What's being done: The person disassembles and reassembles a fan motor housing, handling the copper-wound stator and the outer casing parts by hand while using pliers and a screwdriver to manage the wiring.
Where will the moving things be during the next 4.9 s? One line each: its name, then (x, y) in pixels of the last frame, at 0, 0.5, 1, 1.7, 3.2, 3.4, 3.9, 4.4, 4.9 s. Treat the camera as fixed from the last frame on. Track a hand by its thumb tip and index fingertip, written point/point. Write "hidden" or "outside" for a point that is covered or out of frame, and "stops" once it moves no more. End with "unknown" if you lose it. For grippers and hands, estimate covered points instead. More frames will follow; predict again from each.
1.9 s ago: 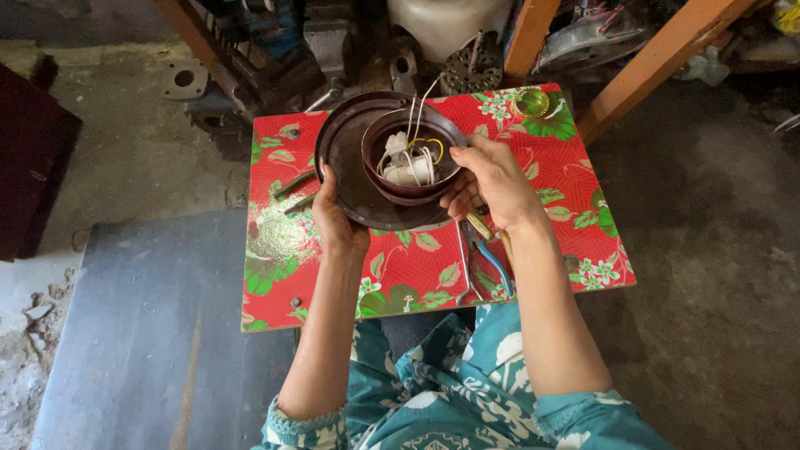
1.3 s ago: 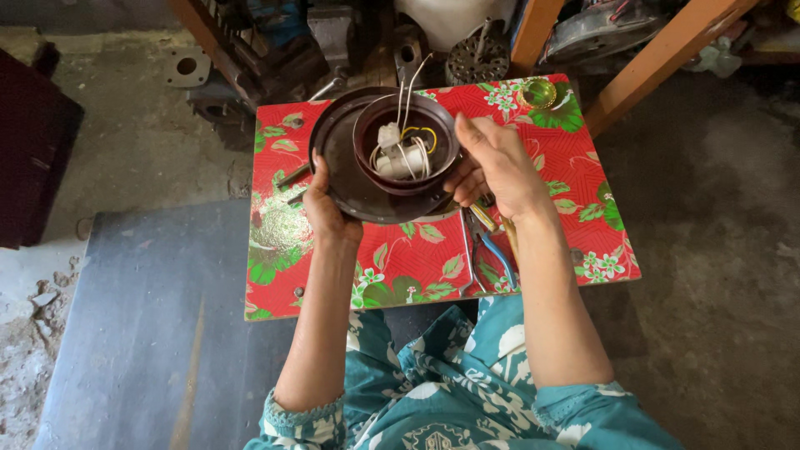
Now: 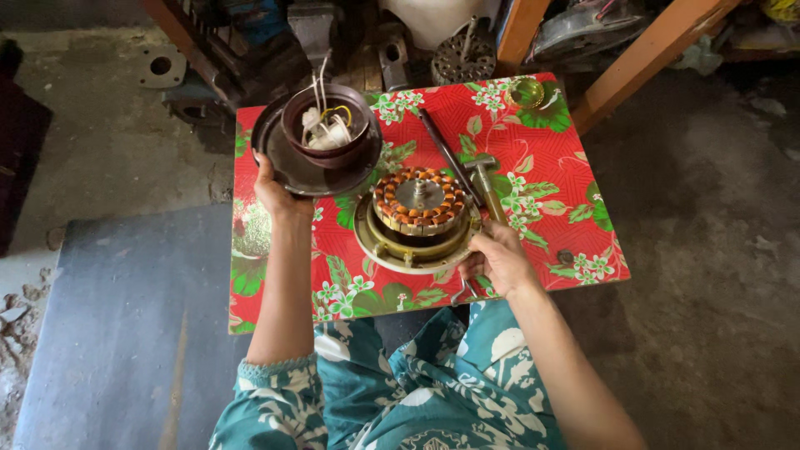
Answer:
maroon fan cover with capacitor and wires: (319, 138) (349, 125) (410, 104) (494, 114) (489, 127) stops
white motor housing with copper-wound stator: (418, 220) (416, 218) (420, 220) (420, 220) (411, 218) (412, 219) (403, 218) (403, 203) (398, 208)
left hand: (258, 154)/(276, 135) (291, 139)/(310, 122) (353, 100)/(374, 90) (377, 77)/(412, 108) (342, 215)/(373, 210) (345, 216)/(372, 211) (335, 205)/(364, 198) (332, 194)/(354, 187) (334, 200)/(366, 188)
right hand: (470, 239)/(463, 233) (476, 231)/(474, 227) (462, 118)/(456, 125) (535, 139)/(531, 141) (480, 201)/(480, 216) (479, 203)/(478, 221) (472, 197)/(464, 192) (464, 185)/(454, 179) (363, 254)/(416, 165)

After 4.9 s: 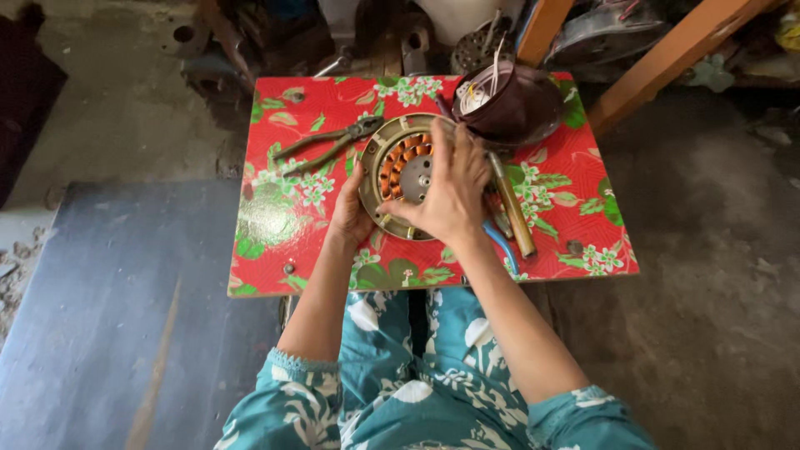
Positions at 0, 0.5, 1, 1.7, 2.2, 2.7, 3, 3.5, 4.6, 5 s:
white motor housing with copper-wound stator: (418, 176) (419, 177) (418, 179) (418, 178) (413, 175) (448, 159) (462, 164) (461, 175) (461, 167) (459, 166)
left hand: (358, 161)/(388, 156) (363, 163)/(379, 150) (366, 163)/(382, 149) (369, 165)/(379, 149) (369, 150)/(378, 137) (468, 125)/(436, 110) (508, 189)/(484, 144) (428, 196)/(399, 167) (419, 165)/(420, 162) (412, 162)/(417, 161)
right hand: (384, 209)/(444, 123) (384, 210)/(421, 122) (388, 217)/(414, 124) (384, 214)/(418, 126) (385, 204)/(435, 123) (463, 177)/(478, 120) (498, 172)/(481, 156) (513, 170)/(490, 150) unknown

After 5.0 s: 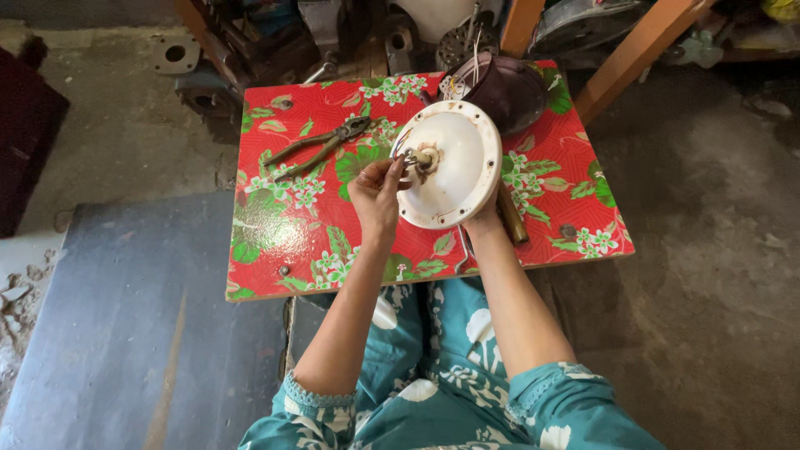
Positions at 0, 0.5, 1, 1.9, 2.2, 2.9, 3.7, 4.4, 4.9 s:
white motor housing with copper-wound stator: (446, 164) (436, 169) (427, 172) (409, 185) (412, 187) (411, 188) (408, 185) (412, 179) (404, 181)
left hand: (398, 162)/(403, 160) (396, 168)/(398, 167) (397, 169)/(397, 166) (378, 166)/(377, 165) (382, 167)/(381, 165) (377, 171)/(379, 172) (372, 180)/(362, 163) (367, 182)/(369, 185) (364, 183)/(361, 177)
right hand: (491, 153)/(456, 139) (479, 149)/(448, 140) (466, 149)/(439, 144) (446, 157)/(432, 166) (450, 154)/(435, 162) (470, 139)/(441, 138) (448, 158)/(455, 158) (460, 163)/(458, 172) (448, 164)/(445, 160)

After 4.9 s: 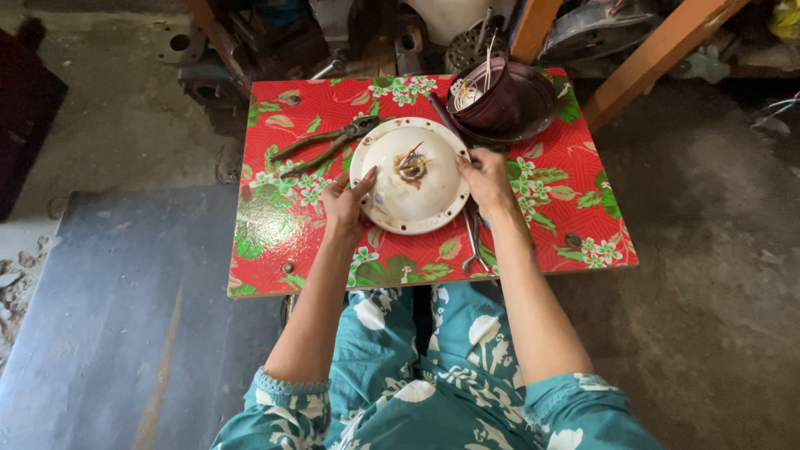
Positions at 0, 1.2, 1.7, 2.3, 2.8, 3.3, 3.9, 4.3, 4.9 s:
right hand: (458, 159)/(454, 155) (418, 151)/(424, 143) (421, 133)/(432, 129) (428, 132)/(433, 127) (438, 120)/(436, 128) (399, 155)/(423, 161) (431, 117)/(445, 119) (429, 131)/(440, 113) (440, 121)/(458, 95)

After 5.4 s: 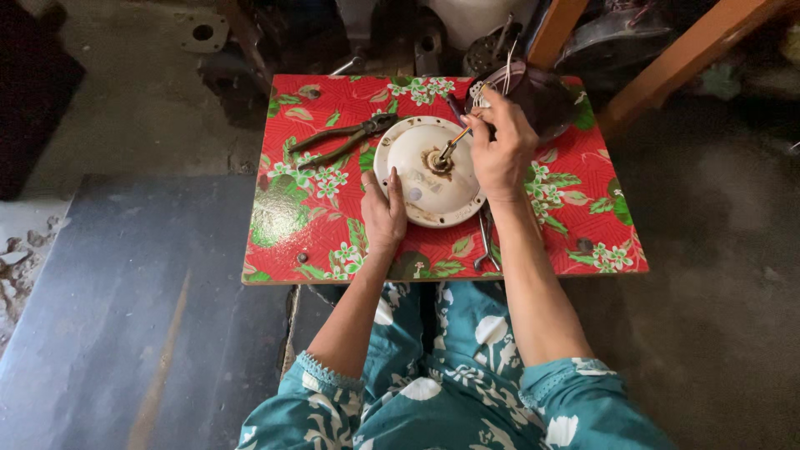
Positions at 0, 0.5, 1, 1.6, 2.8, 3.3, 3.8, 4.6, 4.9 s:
white motor housing with copper-wound stator: (430, 171) (431, 172) (431, 170) (430, 170) (430, 175) (438, 174) (475, 163) (491, 174) (493, 168)
left hand: (395, 173)/(382, 174) (394, 173)/(382, 175) (394, 173)/(383, 174) (394, 172)/(382, 176) (387, 174)/(383, 166) (390, 172)/(394, 170) (423, 166)/(433, 168) (437, 178)/(437, 176) (433, 183)/(432, 168)
right hand: (476, 116)/(488, 90) (471, 119)/(472, 122) (453, 139)/(458, 141) (460, 142)/(452, 132) (468, 158)/(475, 176) (483, 156)/(489, 159) (515, 141)/(557, 119) (526, 135)/(580, 108) (523, 132)/(576, 101)

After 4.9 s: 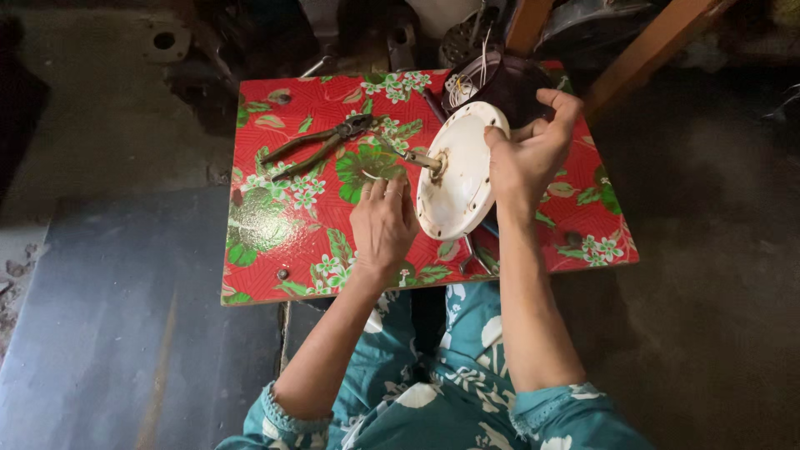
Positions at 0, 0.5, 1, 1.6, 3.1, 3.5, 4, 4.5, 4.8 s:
white motor housing with copper-wound stator: (462, 170) (425, 162) (418, 162) (389, 168) (405, 176) stops
left hand: (404, 189)/(401, 174) (403, 166)/(406, 144) (408, 162)/(418, 135) (369, 170)/(367, 152) (338, 169)/(318, 153) (410, 208)/(344, 193) (366, 214)/(339, 186) (347, 213)/(337, 193) (351, 208)/(344, 194)
right hand: (490, 131)/(539, 94) (479, 119)/(480, 94) (406, 204)/(453, 109) (375, 201)/(415, 118) (427, 143)/(439, 120) (420, 136)/(420, 113) (426, 117)/(426, 134) (472, 137)/(469, 119) (453, 178)/(465, 163)

